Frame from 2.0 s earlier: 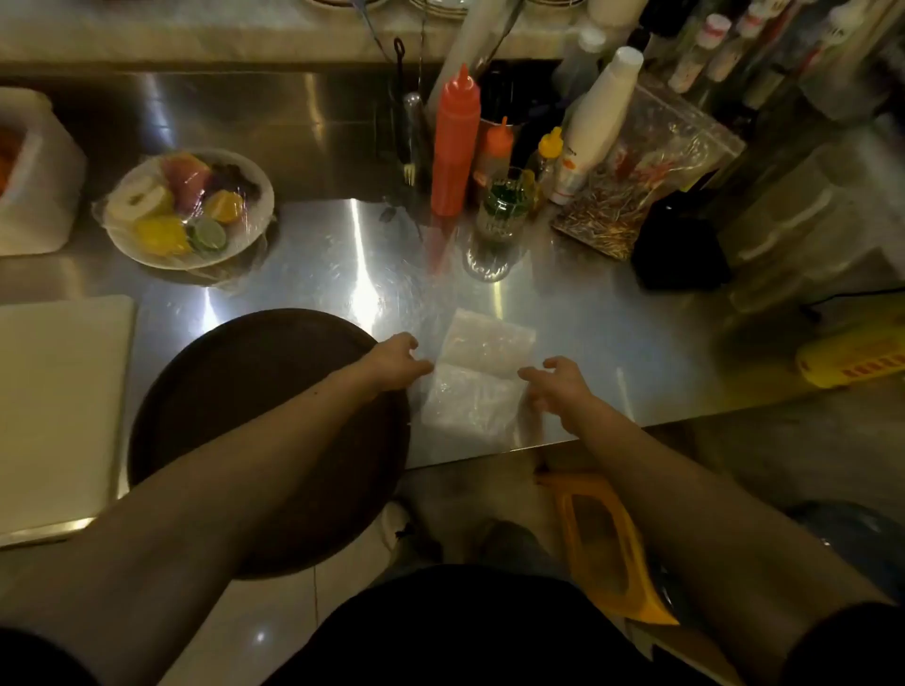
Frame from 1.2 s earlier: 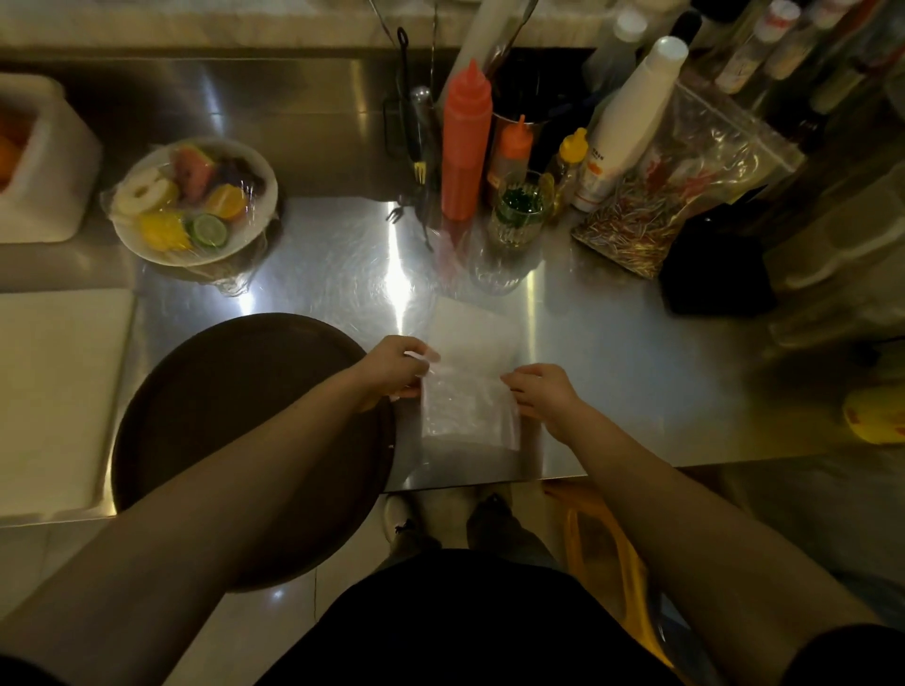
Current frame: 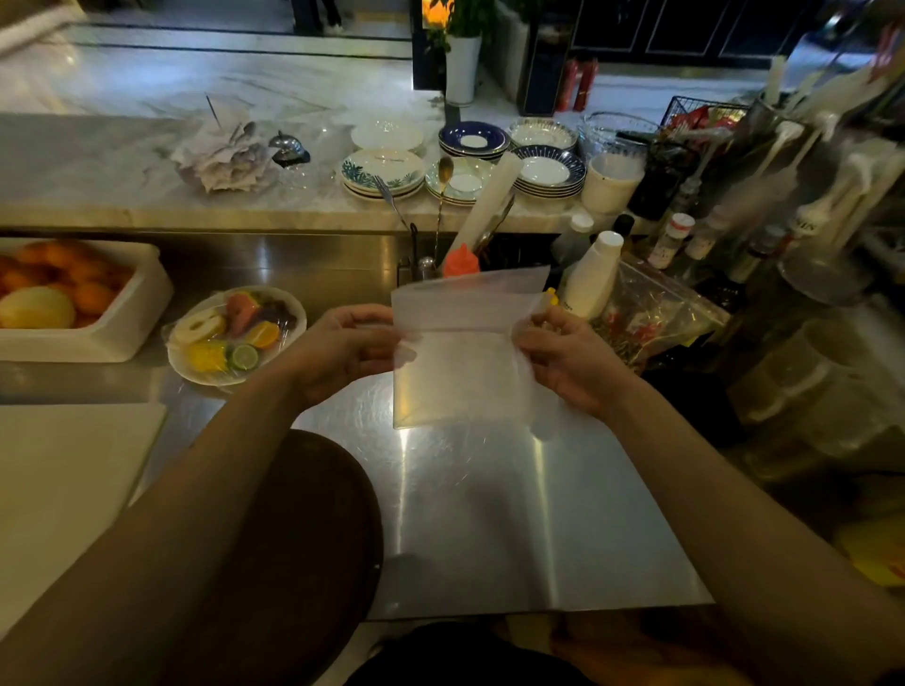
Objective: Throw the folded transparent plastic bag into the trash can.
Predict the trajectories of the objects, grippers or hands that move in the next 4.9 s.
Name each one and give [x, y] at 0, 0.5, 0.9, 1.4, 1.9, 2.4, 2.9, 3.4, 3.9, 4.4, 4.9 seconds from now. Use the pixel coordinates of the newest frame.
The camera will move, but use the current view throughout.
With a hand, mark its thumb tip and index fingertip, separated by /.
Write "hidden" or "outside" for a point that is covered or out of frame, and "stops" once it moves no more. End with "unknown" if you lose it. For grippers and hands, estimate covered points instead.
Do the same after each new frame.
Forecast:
folded transparent plastic bag: [465, 348] [456, 353] [442, 343] [431, 338] [441, 334] [453, 322] [418, 314] [277, 330] [137, 404] [52, 635] outside
left hand: [396, 338]/[412, 324] [380, 302]/[403, 304] [414, 335]/[421, 312] [408, 335]/[414, 307] [417, 331]/[424, 308] [409, 333]/[423, 312] [364, 329]/[360, 308] [210, 359]/[170, 314] [49, 465]/[18, 425] outside outside
right hand: [515, 339]/[514, 320] [519, 324]/[510, 320] [505, 311]/[494, 305] [456, 337]/[467, 297] [468, 335]/[474, 299] [487, 323]/[491, 288] [468, 321]/[471, 293] [341, 339]/[339, 281] [211, 393]/[197, 352] [145, 550]/[95, 514] outside

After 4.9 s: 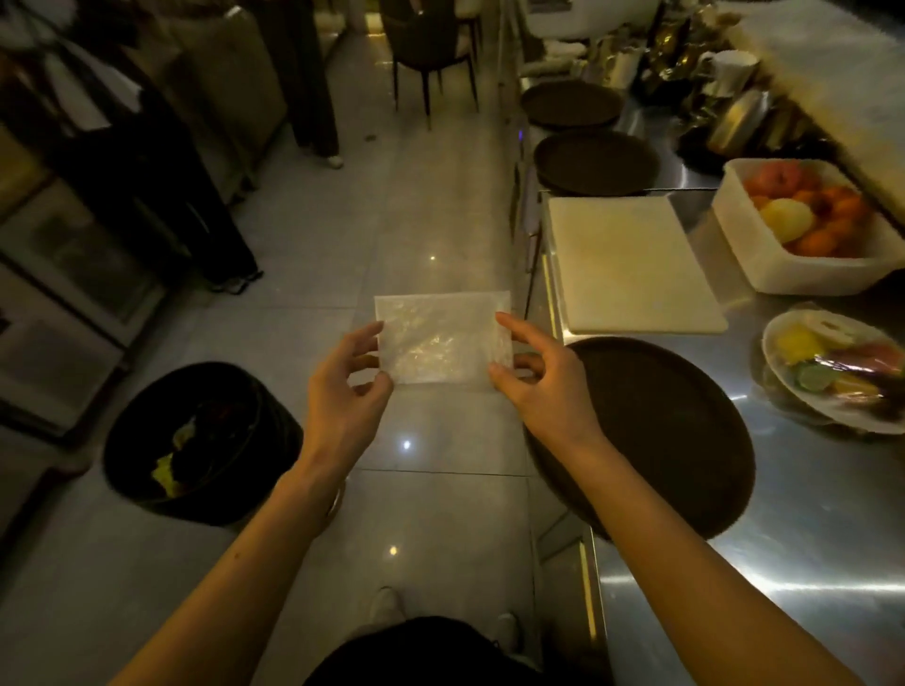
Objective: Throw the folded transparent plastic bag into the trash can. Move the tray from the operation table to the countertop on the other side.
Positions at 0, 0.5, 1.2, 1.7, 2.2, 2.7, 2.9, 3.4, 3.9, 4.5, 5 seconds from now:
folded transparent plastic bag: [443, 338] [258, 389] [133, 478] [138, 435] [158, 412] [153, 404] [146, 446] [146, 446] [146, 446] [146, 446] hidden
left hand: [394, 369]/[378, 324] [180, 443]/[155, 396] [15, 533]/outside [46, 460]/[29, 439] [80, 422]/[71, 404] [74, 411]/[69, 399] [70, 408]/[67, 402] [38, 385]/[50, 381] [63, 352]/[80, 347] [254, 346]/[270, 331] [480, 416]/[497, 396]
right hand: [484, 368]/[490, 313] [278, 404]/[272, 351] [110, 482]/[103, 435] [122, 417]/[112, 379] [143, 379]/[138, 354] [131, 376]/[131, 353] [129, 374]/[132, 357] [106, 357]/[121, 339] [131, 336]/[154, 313] [310, 355]/[341, 328] [564, 499]/[619, 485]

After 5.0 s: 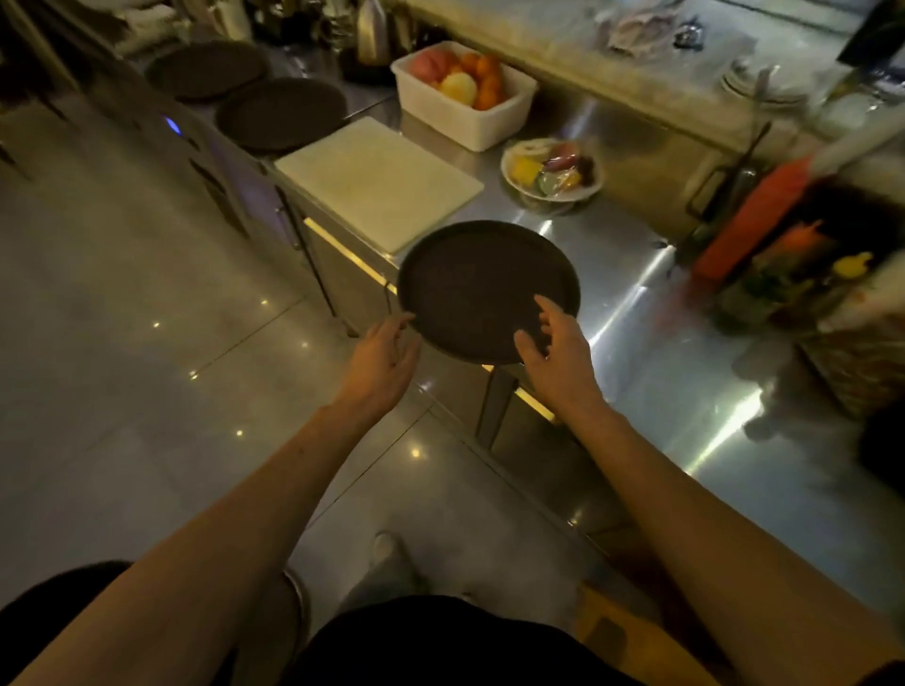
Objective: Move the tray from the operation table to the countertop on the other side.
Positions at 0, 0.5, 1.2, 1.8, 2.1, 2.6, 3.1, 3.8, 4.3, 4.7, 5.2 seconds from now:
round brown serving tray: [488, 291] [488, 291] [486, 288] [496, 281] [488, 239] [366, 181] [249, 156] [272, 118] [266, 109] [271, 112] [282, 122]
left hand: [421, 331]/[415, 312] [426, 278]/[418, 264] [436, 277]/[415, 265] [449, 263]/[412, 247] [433, 231]/[388, 215] [297, 183]/[242, 173] [180, 158]/[125, 149] [214, 107]/[175, 96] [214, 90]/[192, 82] [223, 92]/[207, 87] [235, 103]/[220, 94]
right hand: [522, 331]/[541, 296] [547, 309]/[577, 289] [543, 310]/[570, 296] [560, 289]/[592, 270] [556, 244]/[585, 224] [428, 172]/[452, 146] [311, 144]/[331, 121] [318, 109]/[337, 95] [294, 101]/[315, 94] [293, 104]/[317, 95] [305, 113]/[330, 109]

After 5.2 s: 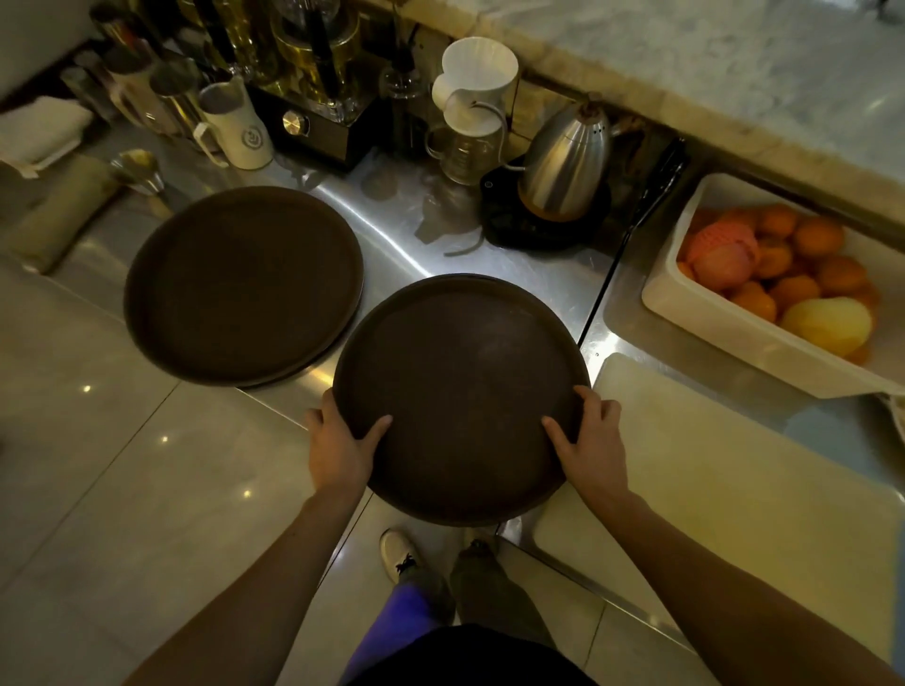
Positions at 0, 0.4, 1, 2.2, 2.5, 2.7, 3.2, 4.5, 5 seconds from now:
round brown serving tray: [243, 286] [243, 286] [243, 286] [243, 286] [243, 286] [253, 289] [270, 295] [374, 339] [453, 410]
left hand: [390, 418]/[335, 388] [394, 419]/[341, 389] [399, 417]/[343, 387] [147, 392]/[109, 378] [120, 376]/[88, 362] [118, 340]/[94, 329] [154, 308]/[123, 299] [287, 254]/[279, 222] [396, 327]/[395, 296]
right hand: [546, 417]/[578, 388] [549, 415]/[581, 388] [562, 406]/[588, 377] [298, 337]/[319, 290] [269, 327]/[296, 284] [282, 305]/[310, 265] [309, 303]/[344, 267] [394, 377]/[468, 404] [492, 476]/[558, 519]

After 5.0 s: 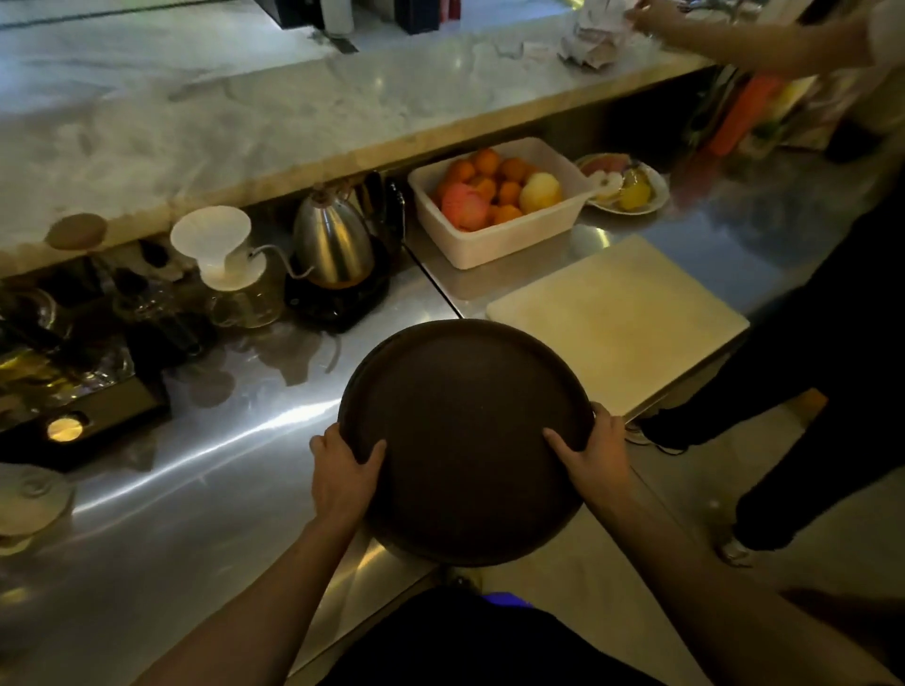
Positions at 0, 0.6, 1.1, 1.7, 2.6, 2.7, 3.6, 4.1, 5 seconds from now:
round brown serving tray: [465, 441] [463, 435] [454, 434] [450, 432] [445, 433] [446, 432] [433, 439] [407, 409] [128, 329]
left hand: [385, 437]/[352, 425] [371, 456]/[352, 441] [360, 463]/[344, 445] [352, 461]/[343, 442] [351, 454]/[345, 459] [352, 455]/[346, 464] [314, 452]/[322, 469] [252, 429]/[264, 440] outside
right hand: [546, 427]/[591, 402] [538, 414]/[570, 388] [527, 408]/[558, 383] [522, 401]/[553, 380] [527, 384]/[546, 375] [527, 384]/[545, 378] [512, 386]/[528, 385] [503, 348]/[513, 339] [229, 201]/[246, 175]

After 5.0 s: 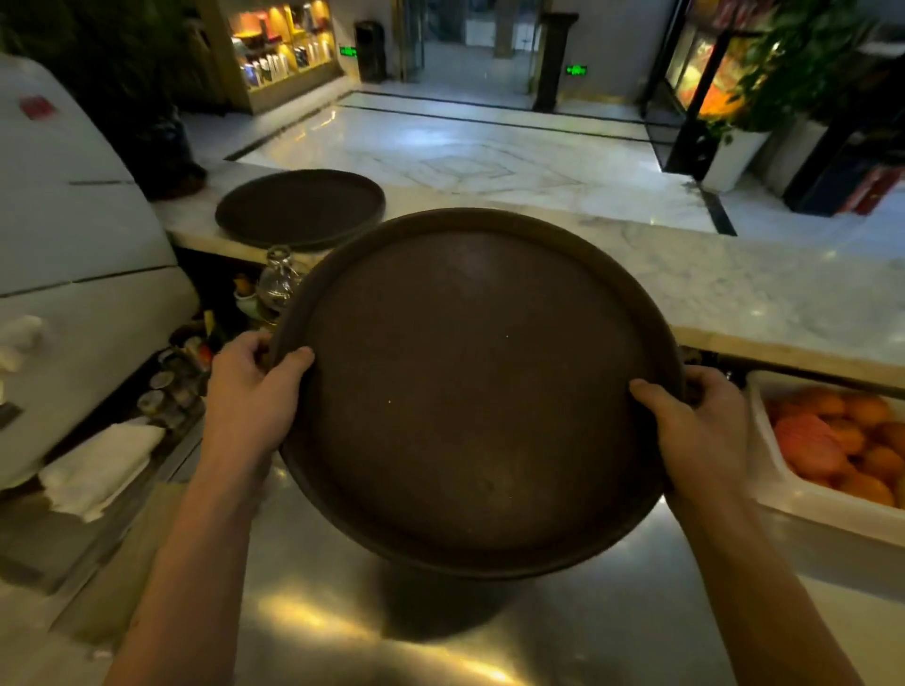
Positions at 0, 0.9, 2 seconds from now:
round brown serving tray: [478, 392] [295, 150] [305, 207]
left hand: [300, 332]/[302, 335] [178, 139]/[181, 141] [219, 199]/[215, 206]
right hand: [631, 367]/[652, 349] [396, 136]/[408, 137] [380, 195]/[386, 202]

